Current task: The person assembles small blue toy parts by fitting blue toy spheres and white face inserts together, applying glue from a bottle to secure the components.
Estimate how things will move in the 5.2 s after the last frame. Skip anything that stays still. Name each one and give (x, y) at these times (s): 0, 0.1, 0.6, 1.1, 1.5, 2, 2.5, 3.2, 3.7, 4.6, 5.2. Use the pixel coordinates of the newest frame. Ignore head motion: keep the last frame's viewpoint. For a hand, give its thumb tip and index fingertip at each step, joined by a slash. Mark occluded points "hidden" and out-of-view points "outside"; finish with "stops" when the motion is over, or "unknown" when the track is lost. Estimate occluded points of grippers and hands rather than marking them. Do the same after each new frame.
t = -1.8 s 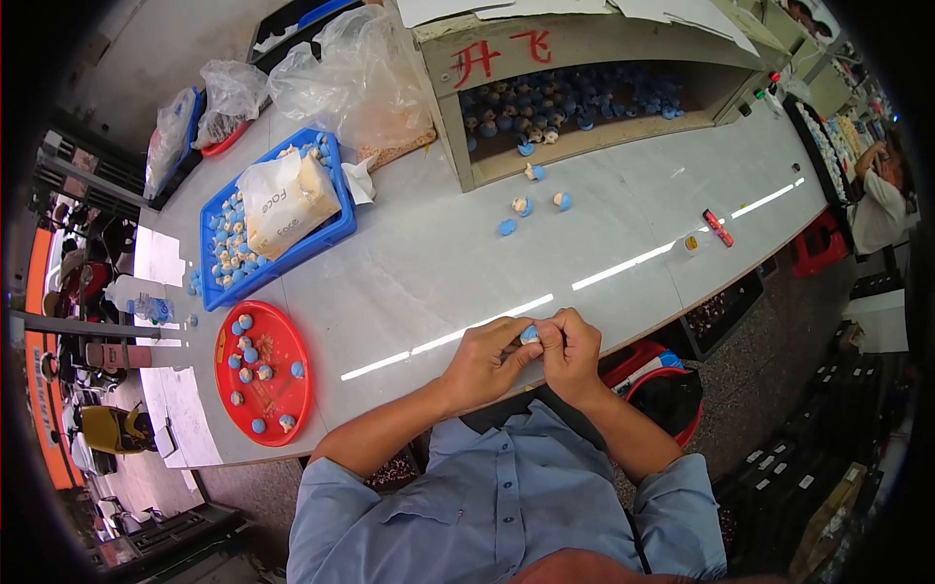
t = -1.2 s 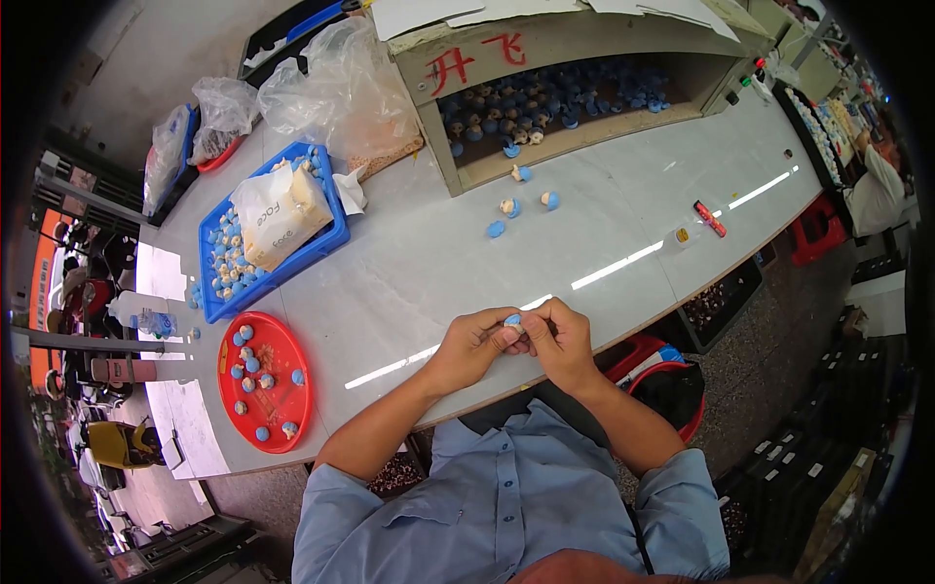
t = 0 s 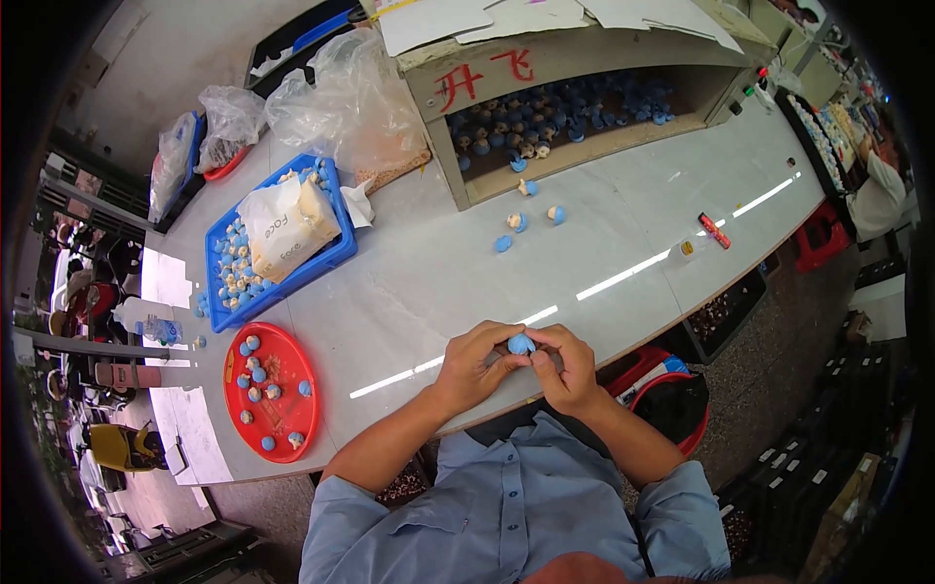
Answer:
left hand: (524, 354)/(523, 324) (525, 355)/(523, 326) (528, 358)/(523, 327) (520, 347)/(527, 332) (514, 345)/(525, 334) (508, 335)/(524, 325) (519, 359)/(523, 339) (532, 363)/(534, 336) (526, 355)/(530, 335) (524, 354)/(524, 339) (535, 360)/(532, 339)

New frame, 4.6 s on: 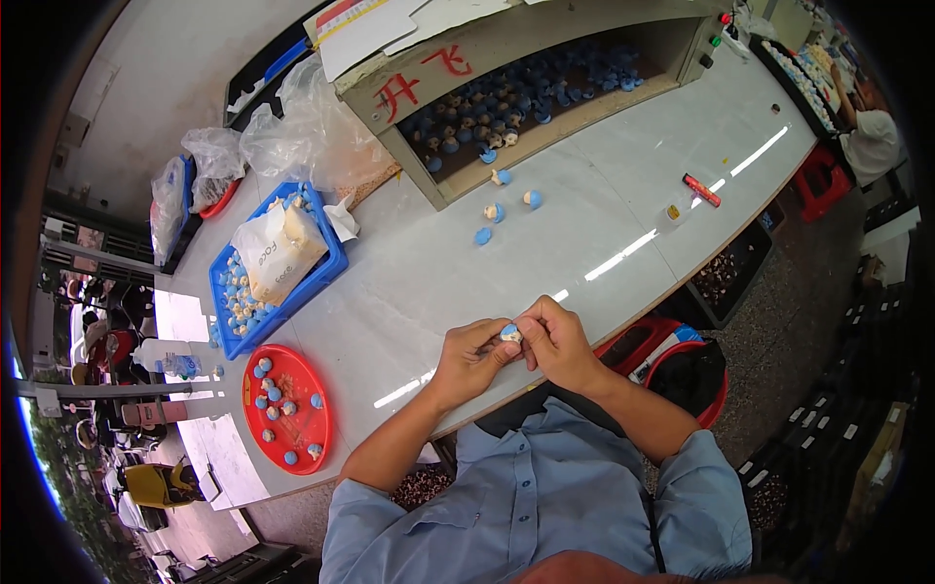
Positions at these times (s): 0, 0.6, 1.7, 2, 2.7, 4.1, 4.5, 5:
right hand: (523, 320)/(524, 328) (527, 325)/(528, 332) (517, 328)/(509, 317) (520, 328)/(512, 316) (524, 333)/(527, 328) (540, 337)/(538, 327) (535, 341)/(541, 330) (528, 337)/(531, 320)

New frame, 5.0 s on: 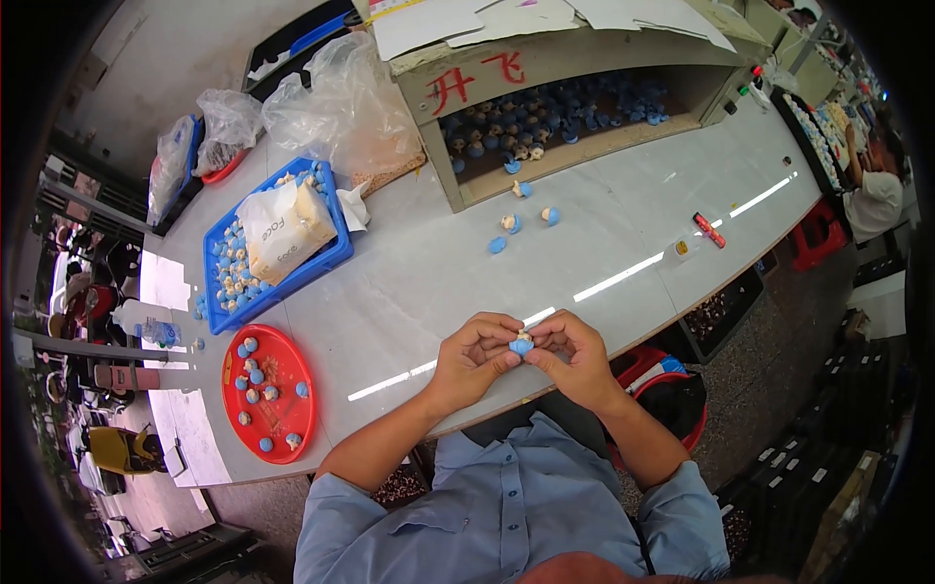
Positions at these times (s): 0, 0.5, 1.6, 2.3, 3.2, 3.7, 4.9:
left hand: (515, 355)/(514, 331) (506, 343)/(522, 316) (518, 362)/(525, 346) (518, 358)/(527, 343) (518, 349)/(520, 325) stops
right hand: (530, 350)/(534, 333) (512, 367)/(524, 337) (518, 372)/(524, 349) (515, 368)/(522, 343) (537, 340)/(528, 326) (538, 341)/(531, 333) (530, 347)/(534, 330)

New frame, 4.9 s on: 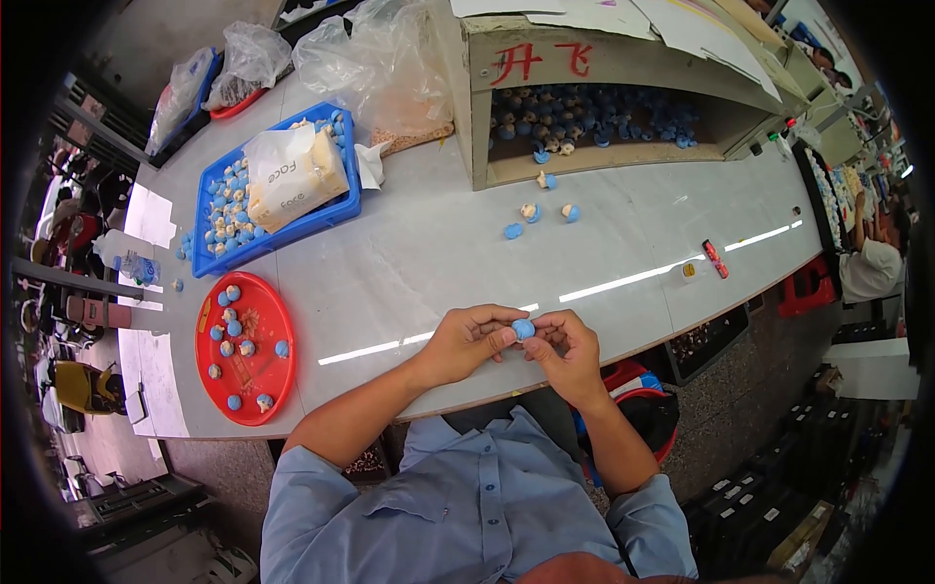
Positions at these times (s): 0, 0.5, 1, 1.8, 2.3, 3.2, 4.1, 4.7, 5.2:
left hand: (514, 334)/(526, 315) (515, 337)/(524, 319) (519, 346)/(524, 323) (507, 338)/(507, 318) (500, 340)/(500, 322) (515, 346)/(513, 327) (516, 348)/(521, 326) stops

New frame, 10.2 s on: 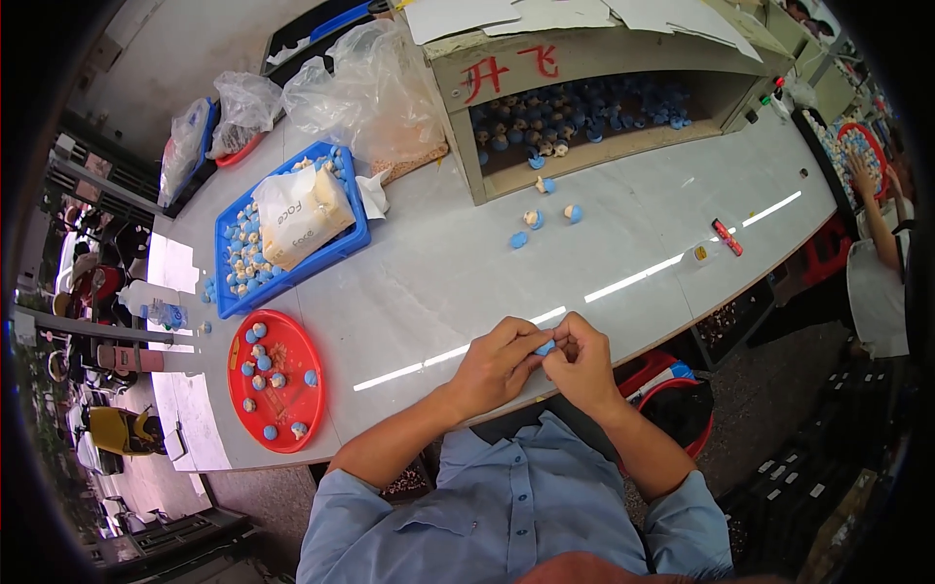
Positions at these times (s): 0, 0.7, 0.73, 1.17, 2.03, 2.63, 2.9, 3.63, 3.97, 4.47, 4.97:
blue toy head with white face insert: (545, 347) (537, 329) (537, 330) (536, 331) (519, 313) (505, 305) (506, 307) hidden hidden hidden hidden
small translucent glue bottle: (698, 255) (698, 255) (698, 255) (698, 255) (671, 274) (659, 301) (673, 301) (681, 301) (684, 301) (693, 302) (698, 301)
left hand: (539, 357)/(551, 333) (531, 336)/(541, 314) (529, 336)/(540, 313) (532, 339)/(543, 315) (516, 319)/(522, 296) (503, 311)/(509, 290) (504, 310)/(509, 292) unknown
right hand: (546, 347)/(551, 344) (541, 341)/(549, 333) (540, 342)/(548, 333) (545, 346)/(552, 340) (663, 280)/(674, 271) (650, 298)/(652, 281) (667, 296)/(668, 286) (675, 293)/(673, 288) (680, 293)/(679, 287) (688, 292)/(688, 287) (695, 292)/(695, 287)

